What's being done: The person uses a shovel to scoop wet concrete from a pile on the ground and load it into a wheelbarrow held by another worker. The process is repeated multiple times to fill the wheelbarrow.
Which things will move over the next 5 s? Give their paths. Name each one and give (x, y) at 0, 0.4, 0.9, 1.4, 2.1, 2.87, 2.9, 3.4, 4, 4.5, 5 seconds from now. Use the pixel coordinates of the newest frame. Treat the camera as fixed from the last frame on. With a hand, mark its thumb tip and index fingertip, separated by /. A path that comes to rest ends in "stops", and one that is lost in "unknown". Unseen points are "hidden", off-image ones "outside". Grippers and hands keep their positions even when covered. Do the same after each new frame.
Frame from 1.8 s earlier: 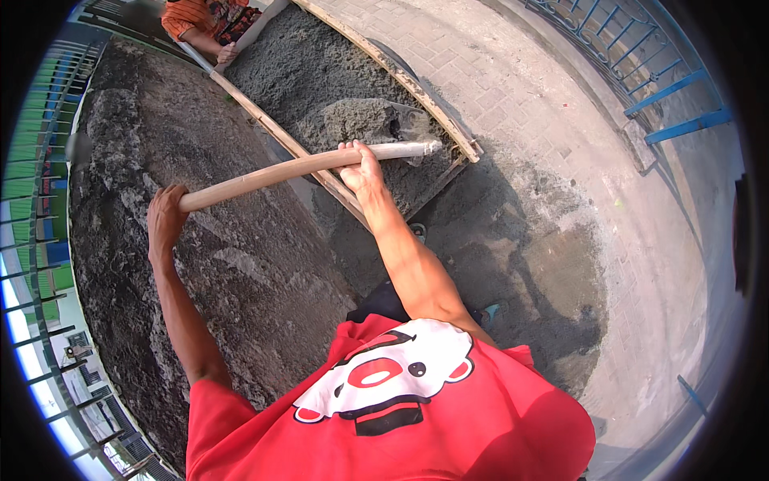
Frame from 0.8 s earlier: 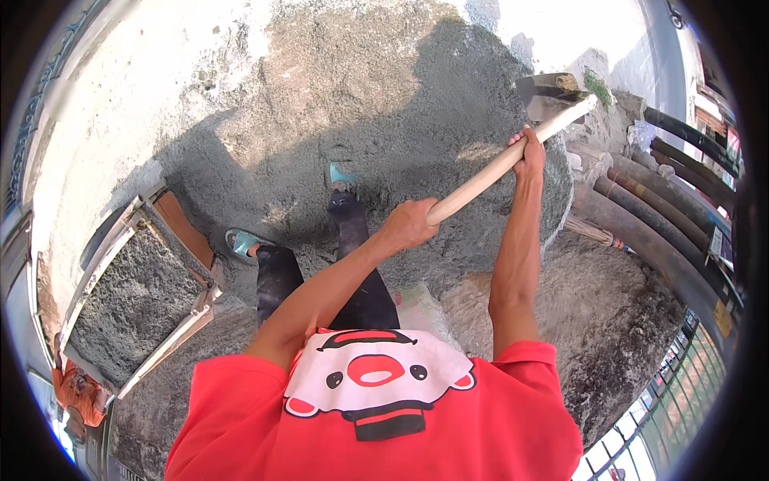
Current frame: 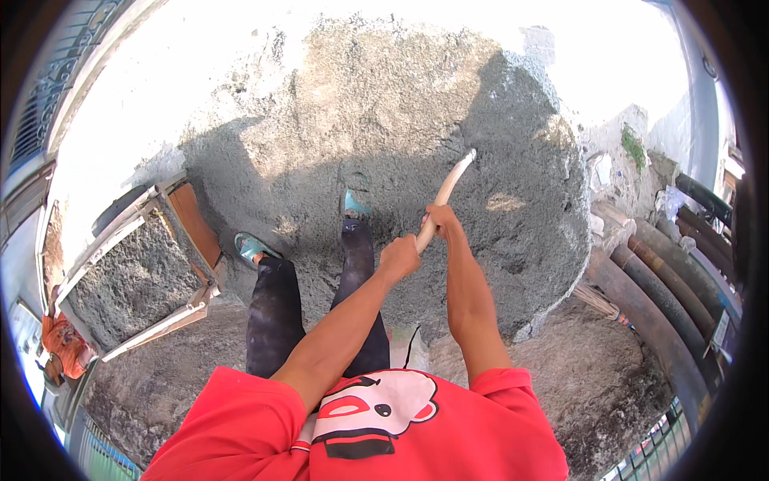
wooden-handled hoe (shovel): (441, 202) (424, 220) (183, 315) (110, 340) (420, 206) (400, 206) (400, 206) (325, 237) (163, 336) (215, 289) (432, 148)
left hand: (415, 257)/(411, 248) (408, 283)/(408, 264) (139, 390)/(133, 377) (111, 407)/(107, 403) (333, 286)/(330, 270) (378, 274)/(373, 263) (379, 274)/(374, 263) (306, 301)/(304, 287) (184, 419)/(179, 414) (207, 370)/(205, 363) (382, 217)/(380, 204)
right hand: (428, 207)/(428, 211) (430, 208)/(431, 211) (232, 242)/(233, 249) (107, 308)/(112, 304) (441, 173)/(442, 176) (392, 216)/(395, 221) (393, 217)/(395, 222) (348, 204)/(345, 212) (162, 303)/(167, 304) (220, 248)/(226, 248) (434, 132)/(438, 134)

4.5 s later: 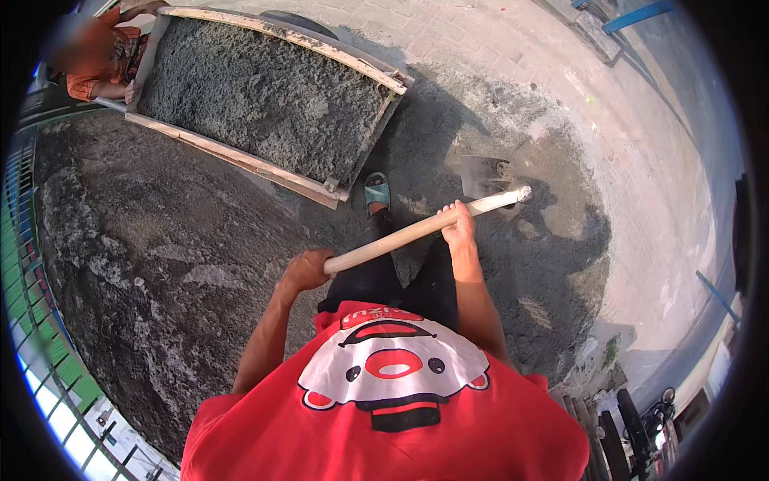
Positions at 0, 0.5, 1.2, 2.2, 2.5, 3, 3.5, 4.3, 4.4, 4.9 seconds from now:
wooden-handled hoe (shovel): (439, 222) (581, 265) (549, 258) (519, 281) (472, 243) (58, 200) (263, 177) (112, 113) (69, 121) (144, 92)
left hand: (327, 269)/(329, 260) (548, 277)/(549, 270) (522, 307)/(519, 301) (500, 326)/(504, 309) (434, 286)/(431, 271) (89, 250)/(85, 243) (305, 313)/(305, 299) (323, 166)/(315, 178) (290, 129)/(276, 143) (279, 98)/(276, 110)
right hand: (457, 199)/(456, 202) (577, 257)/(575, 259) (535, 272)/(542, 272) (509, 291)/(508, 292) (490, 218)/(487, 223) (206, 109)/(209, 113) (322, 140)/(326, 141) (188, 114)/(192, 100) (156, 100)/(161, 87) (224, 102)/(209, 89)

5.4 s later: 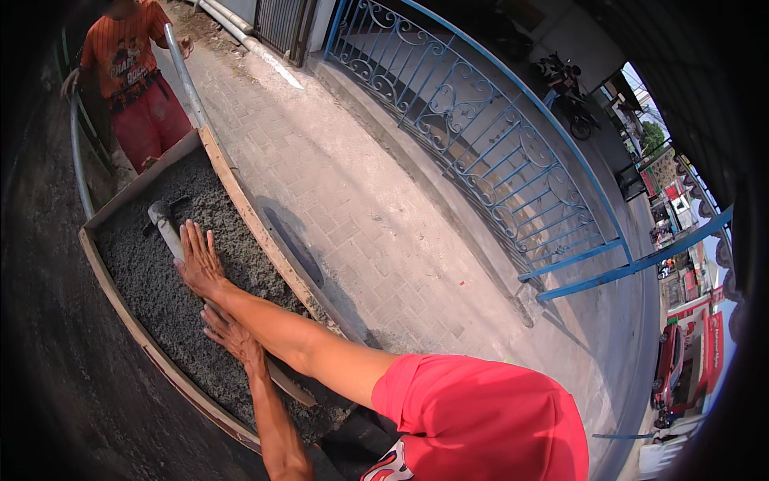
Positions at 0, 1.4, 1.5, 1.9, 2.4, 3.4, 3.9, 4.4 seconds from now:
wooden-handled hoe (shovel): (183, 255) outside stops
left hand: (245, 313)/(218, 301) outside outside outside outside outside outside outside
right hand: (180, 260)/(187, 227) (486, 418)/(485, 416) (469, 416)/(467, 413) (430, 410)/(423, 404) (475, 414)/(473, 413) (416, 412)/(414, 412) (415, 424)/(413, 423) (393, 433)/(385, 427)

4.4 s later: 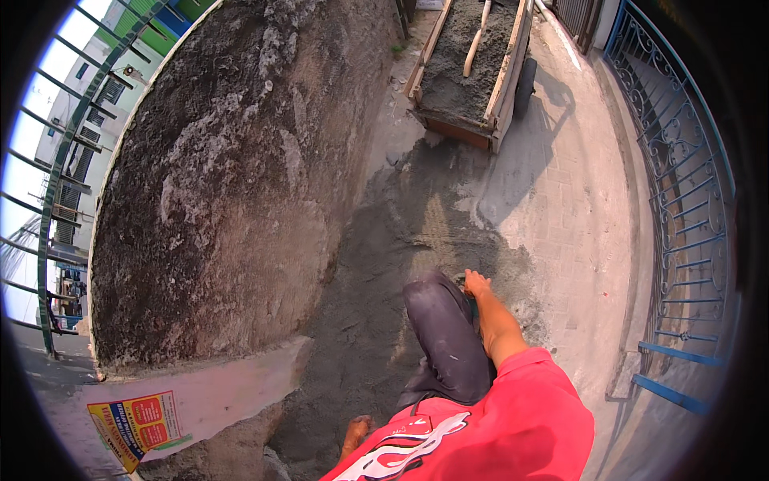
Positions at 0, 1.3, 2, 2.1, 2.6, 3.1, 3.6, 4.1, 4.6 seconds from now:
teal slide sandal: hidden (482, 231) (512, 240) (518, 238) (495, 145) (383, 265) (399, 127) (408, 173) (402, 222)
teal slide sandal: (420, 313) (420, 313) (383, 343) (388, 341) (340, 309) (419, 264) (339, 342) (344, 302) (351, 263)
left hand: (372, 423)/(375, 421) (383, 334)/(385, 333) (372, 341)/(365, 345) (381, 339)/(376, 343) (367, 338)/(372, 341) (411, 288)/(416, 290) (358, 332)/(366, 330) (366, 308)/(374, 310) (366, 281)/(373, 285)
right hand: (469, 284)/(469, 277) (496, 226)/(503, 219) (520, 224)/(530, 221) (526, 222)/(536, 220) (505, 153)/(509, 154) (403, 242)/(411, 247) (413, 157)/(418, 156) (429, 184)/(433, 185) (425, 224)/(431, 222)

